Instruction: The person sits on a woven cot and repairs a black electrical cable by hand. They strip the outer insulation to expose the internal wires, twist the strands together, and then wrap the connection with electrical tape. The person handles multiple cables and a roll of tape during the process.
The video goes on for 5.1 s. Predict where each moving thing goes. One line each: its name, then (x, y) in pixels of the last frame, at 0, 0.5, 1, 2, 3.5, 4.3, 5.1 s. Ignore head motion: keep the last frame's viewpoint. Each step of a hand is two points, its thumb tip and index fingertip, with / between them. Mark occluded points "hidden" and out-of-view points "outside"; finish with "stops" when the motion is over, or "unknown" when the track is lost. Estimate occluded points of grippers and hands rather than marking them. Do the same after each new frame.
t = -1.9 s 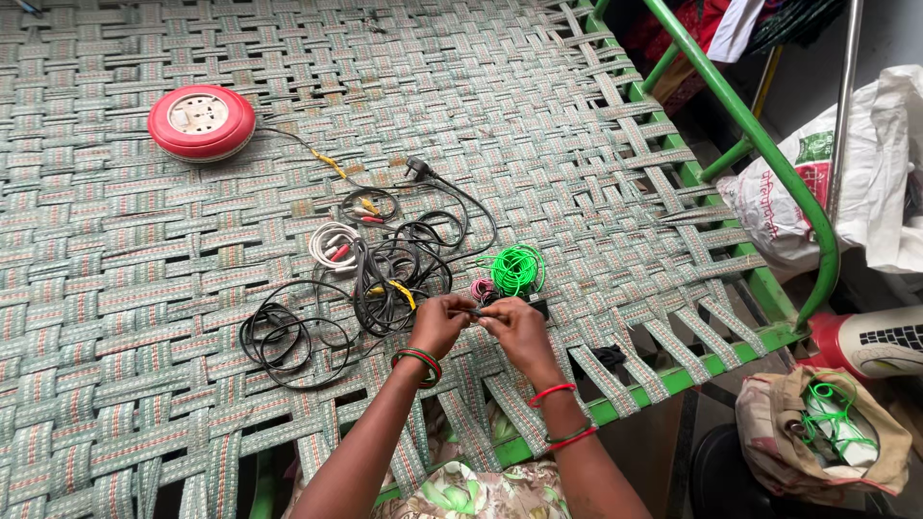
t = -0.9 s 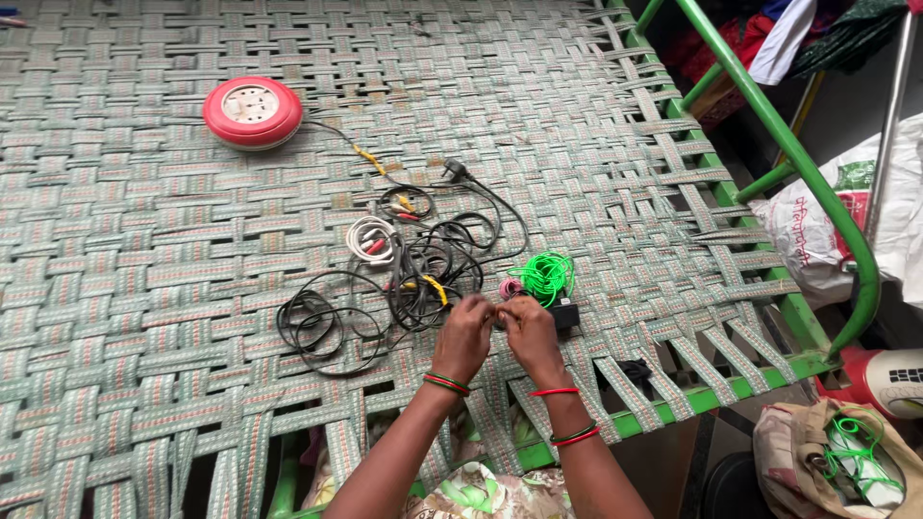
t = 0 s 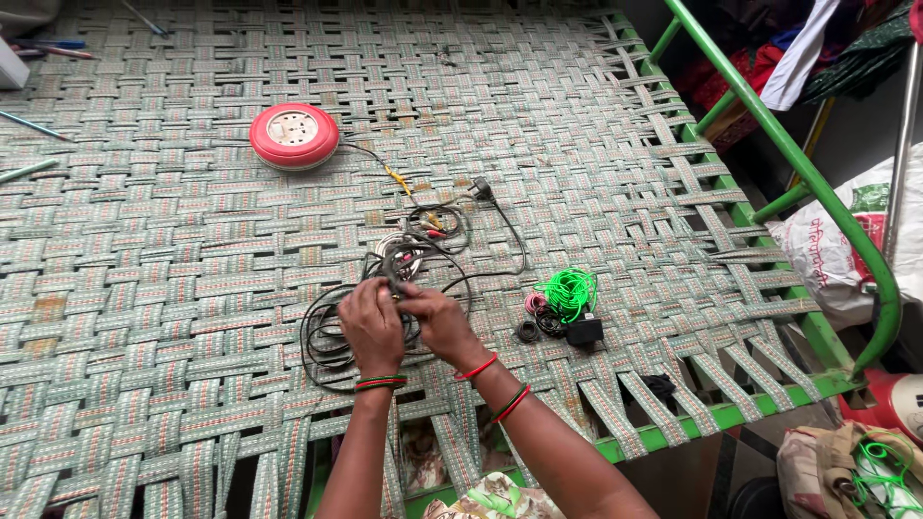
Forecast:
thick black cable: (399, 277) (388, 280) (394, 285) (411, 282) (458, 268) (494, 259) (496, 278)
thin black cable with yellow and red plugs: (404, 320) (390, 318) (395, 324) (390, 316) (495, 390) stops
black power cord with plug: (480, 189) (480, 189) (480, 189) (480, 189) hidden hidden (458, 238)
left hand: (382, 287)/(381, 279) (344, 298)/(345, 284) (364, 301)/(362, 284) (328, 258)/(311, 241) (443, 279)/(440, 252) (473, 273)/(478, 280) (489, 312)/(484, 323)
right hand: (420, 313)/(398, 304) (458, 301)/(456, 280) (423, 296)/(420, 274) (460, 288)/(456, 263) (473, 285)/(475, 277) (545, 256)/(530, 252) (509, 268)/(487, 262)

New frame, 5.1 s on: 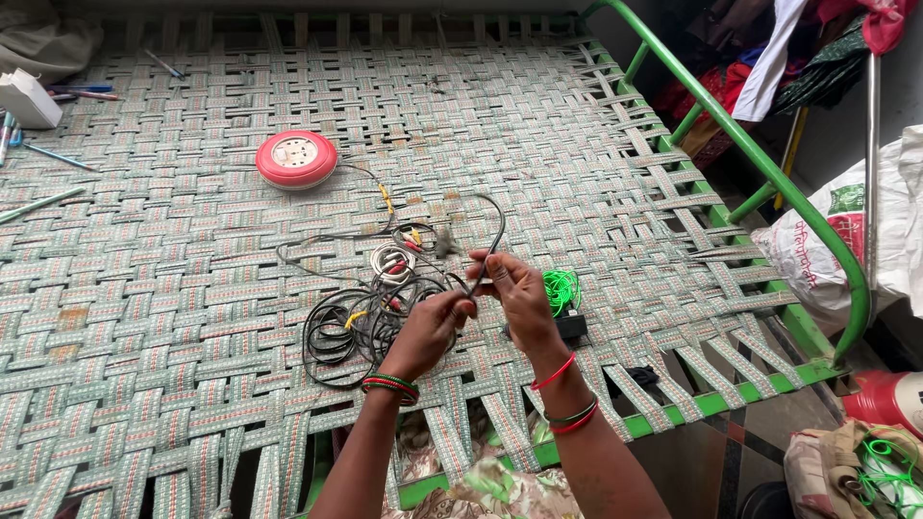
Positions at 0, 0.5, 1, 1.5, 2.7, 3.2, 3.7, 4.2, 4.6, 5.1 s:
thick black cable: (480, 274) (445, 269) (470, 242) (468, 235) (450, 267) (461, 247) (530, 224) (471, 226) (432, 219) (488, 209)
black power cord with plug: (444, 239) (419, 199) hidden hidden hidden hidden (459, 243) stops
left hand: (472, 302)/(470, 315) (421, 229)/(447, 223) (443, 246)/(460, 262) (462, 252)/(487, 255) (412, 227)/(454, 219) (477, 260)/(458, 215) (446, 288)/(459, 259) (482, 267)/(484, 277) (395, 214)/(423, 202) (467, 322)/(480, 286)
right hand: (489, 262)/(470, 258) (459, 292)/(447, 297) (475, 259)/(461, 238) (473, 252)/(459, 251) (456, 278)/(454, 262) (467, 260)/(455, 252) (546, 202)/(535, 211) (500, 232)/(485, 228) (453, 313)/(439, 316) (491, 241)/(476, 241)

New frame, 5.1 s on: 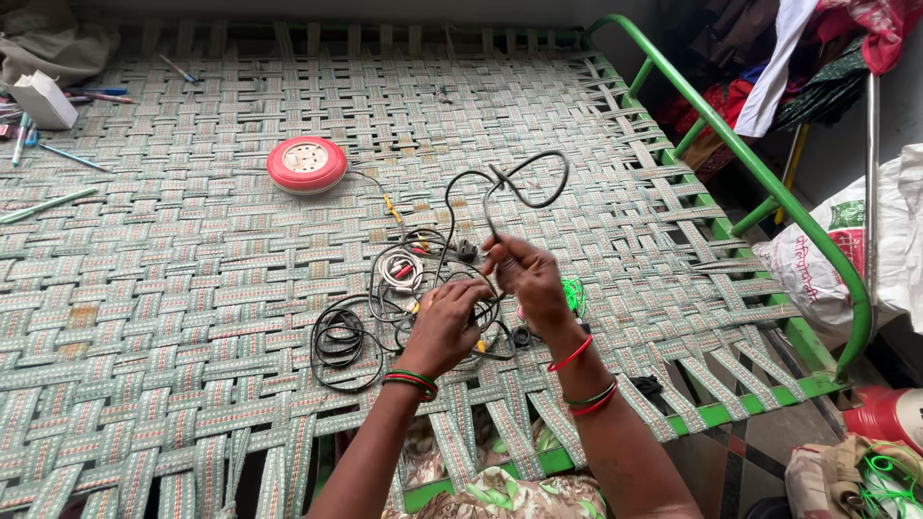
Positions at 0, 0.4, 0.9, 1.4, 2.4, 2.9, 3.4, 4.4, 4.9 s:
thick black cable: (498, 216) (515, 207) (514, 198) (517, 199) (500, 301) (509, 264) (506, 271) (511, 288) (492, 282)
left hand: (474, 328)/(487, 292) (447, 297)/(455, 285) (439, 282)/(419, 306) (429, 312)/(415, 307) (468, 287)/(482, 251) (492, 271)/(490, 269) (486, 279)/(494, 283) (513, 307)/(506, 305) (491, 294)/(483, 299)
right hand: (500, 248)/(485, 248) (521, 214)/(501, 210) (521, 216)/(505, 204) (529, 208)/(509, 199) (504, 294)/(489, 283) (498, 278)/(512, 241) (498, 279)/(507, 245) (524, 258)/(508, 262) (504, 263)/(497, 260)

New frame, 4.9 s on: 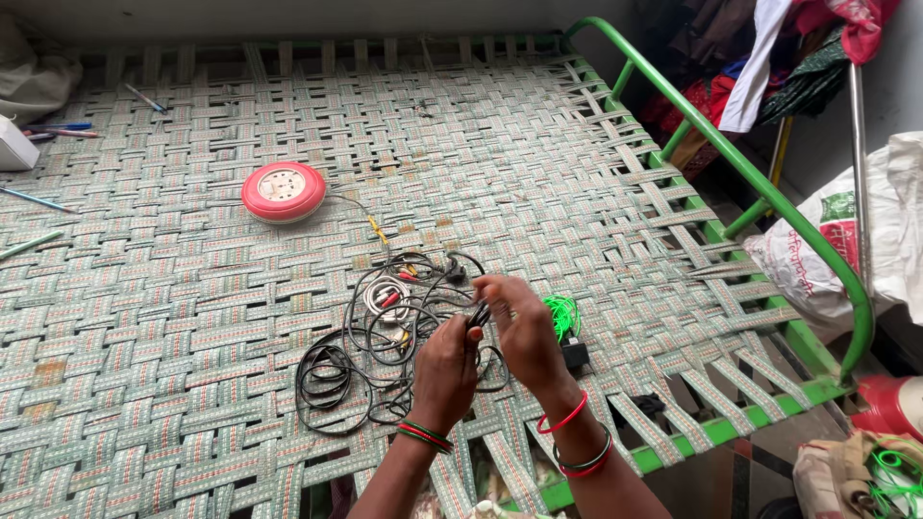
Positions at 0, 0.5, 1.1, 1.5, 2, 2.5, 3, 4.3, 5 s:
thick black cable: (477, 316) (488, 319) (494, 317) (488, 326) (498, 333) (483, 337) (495, 329) stops
left hand: (477, 327)/(470, 332) (482, 334)/(479, 323) (491, 336)/(487, 314) (487, 337)/(485, 326) (496, 345)/(486, 333) (482, 339)/(479, 334) (494, 342)/(482, 331) (489, 341)/(480, 325) (486, 337)/(482, 313)
right hand: (487, 297)/(481, 293) (506, 279)/(492, 287) (515, 276)/(503, 282) (492, 292)/(487, 291) (507, 277)/(503, 293) (472, 298)/(476, 293) (517, 274)/(502, 290) (516, 279)/(499, 293) (506, 276)/(494, 291)

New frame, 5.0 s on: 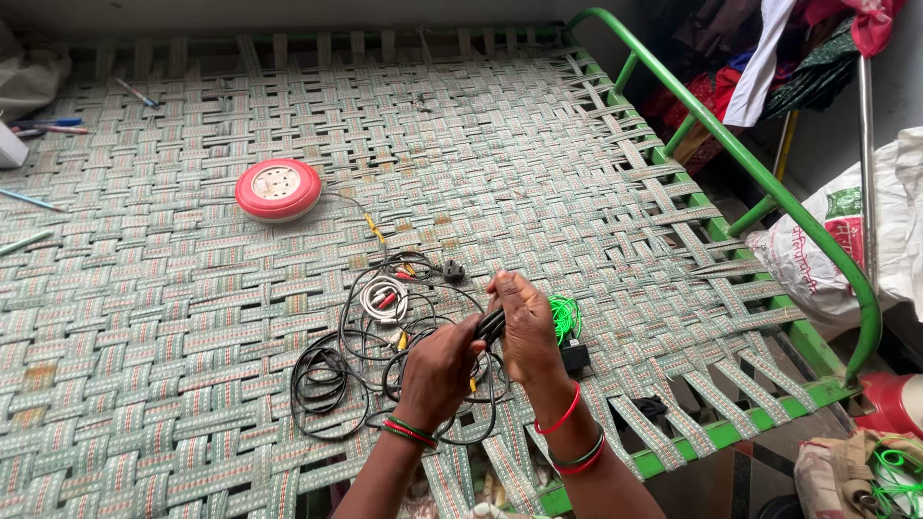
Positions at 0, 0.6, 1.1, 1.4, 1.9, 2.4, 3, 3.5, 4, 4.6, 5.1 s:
thick black cable: (490, 327) (489, 325) (499, 336) (495, 332) (482, 339) (493, 330) (483, 341) (488, 330) (488, 331) (491, 329) (477, 347)
left hand: (484, 340)/(480, 314) (487, 345)/(477, 325) (510, 354)/(490, 330) (492, 344)/(485, 333) (493, 350)/(485, 339) (500, 343)/(482, 320) (490, 340)/(472, 337) (497, 342)/(482, 327) (497, 344)/(483, 325) (493, 341)/(486, 337) (483, 342)/(467, 342)
right hand: (505, 276)/(492, 291) (514, 280)/(496, 299) (516, 278)/(506, 302) (513, 289)/(499, 299) (481, 293)/(485, 285) (518, 267)/(503, 275) (478, 289)/(477, 294) (498, 272)/(496, 281) (508, 285)/(498, 299) (511, 277)/(505, 285) (467, 299)/(473, 312)

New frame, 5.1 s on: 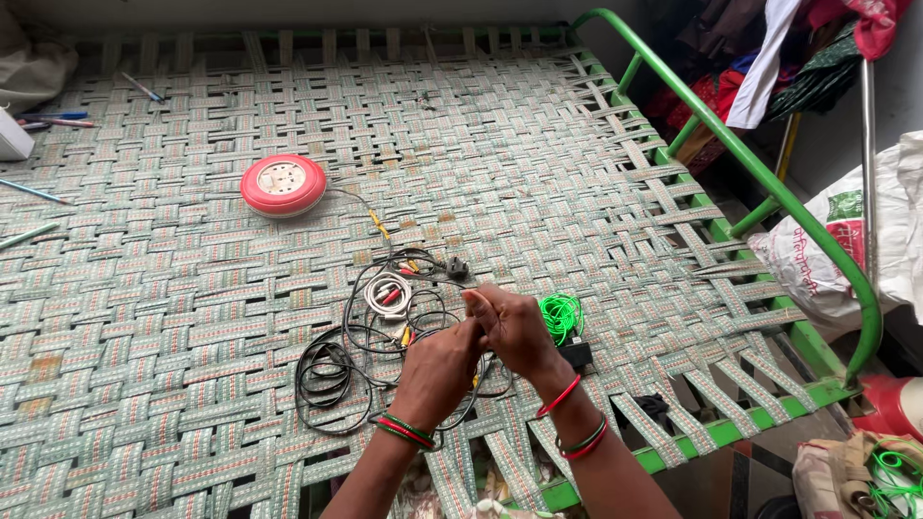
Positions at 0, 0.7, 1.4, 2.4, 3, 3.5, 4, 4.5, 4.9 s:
thick black cable: (483, 343) (497, 332) (493, 328) (491, 331) (489, 323) (479, 322) (484, 337) stops
left hand: (489, 338)/(473, 338) (494, 347)/(474, 341) (485, 338)/(480, 325) (471, 325)/(467, 314) (485, 352)/(479, 324) (475, 340)/(472, 335) (480, 341)/(473, 331) (500, 354)/(481, 326) (493, 349)/(480, 335)
right hand: (473, 295)/(479, 309) (512, 270)/(505, 280) (499, 271)/(500, 290) (494, 278)/(491, 283) (511, 276)/(508, 281) (513, 280)/(485, 292) (480, 282)/(484, 286) (520, 269)/(510, 275) (515, 280)/(497, 292)

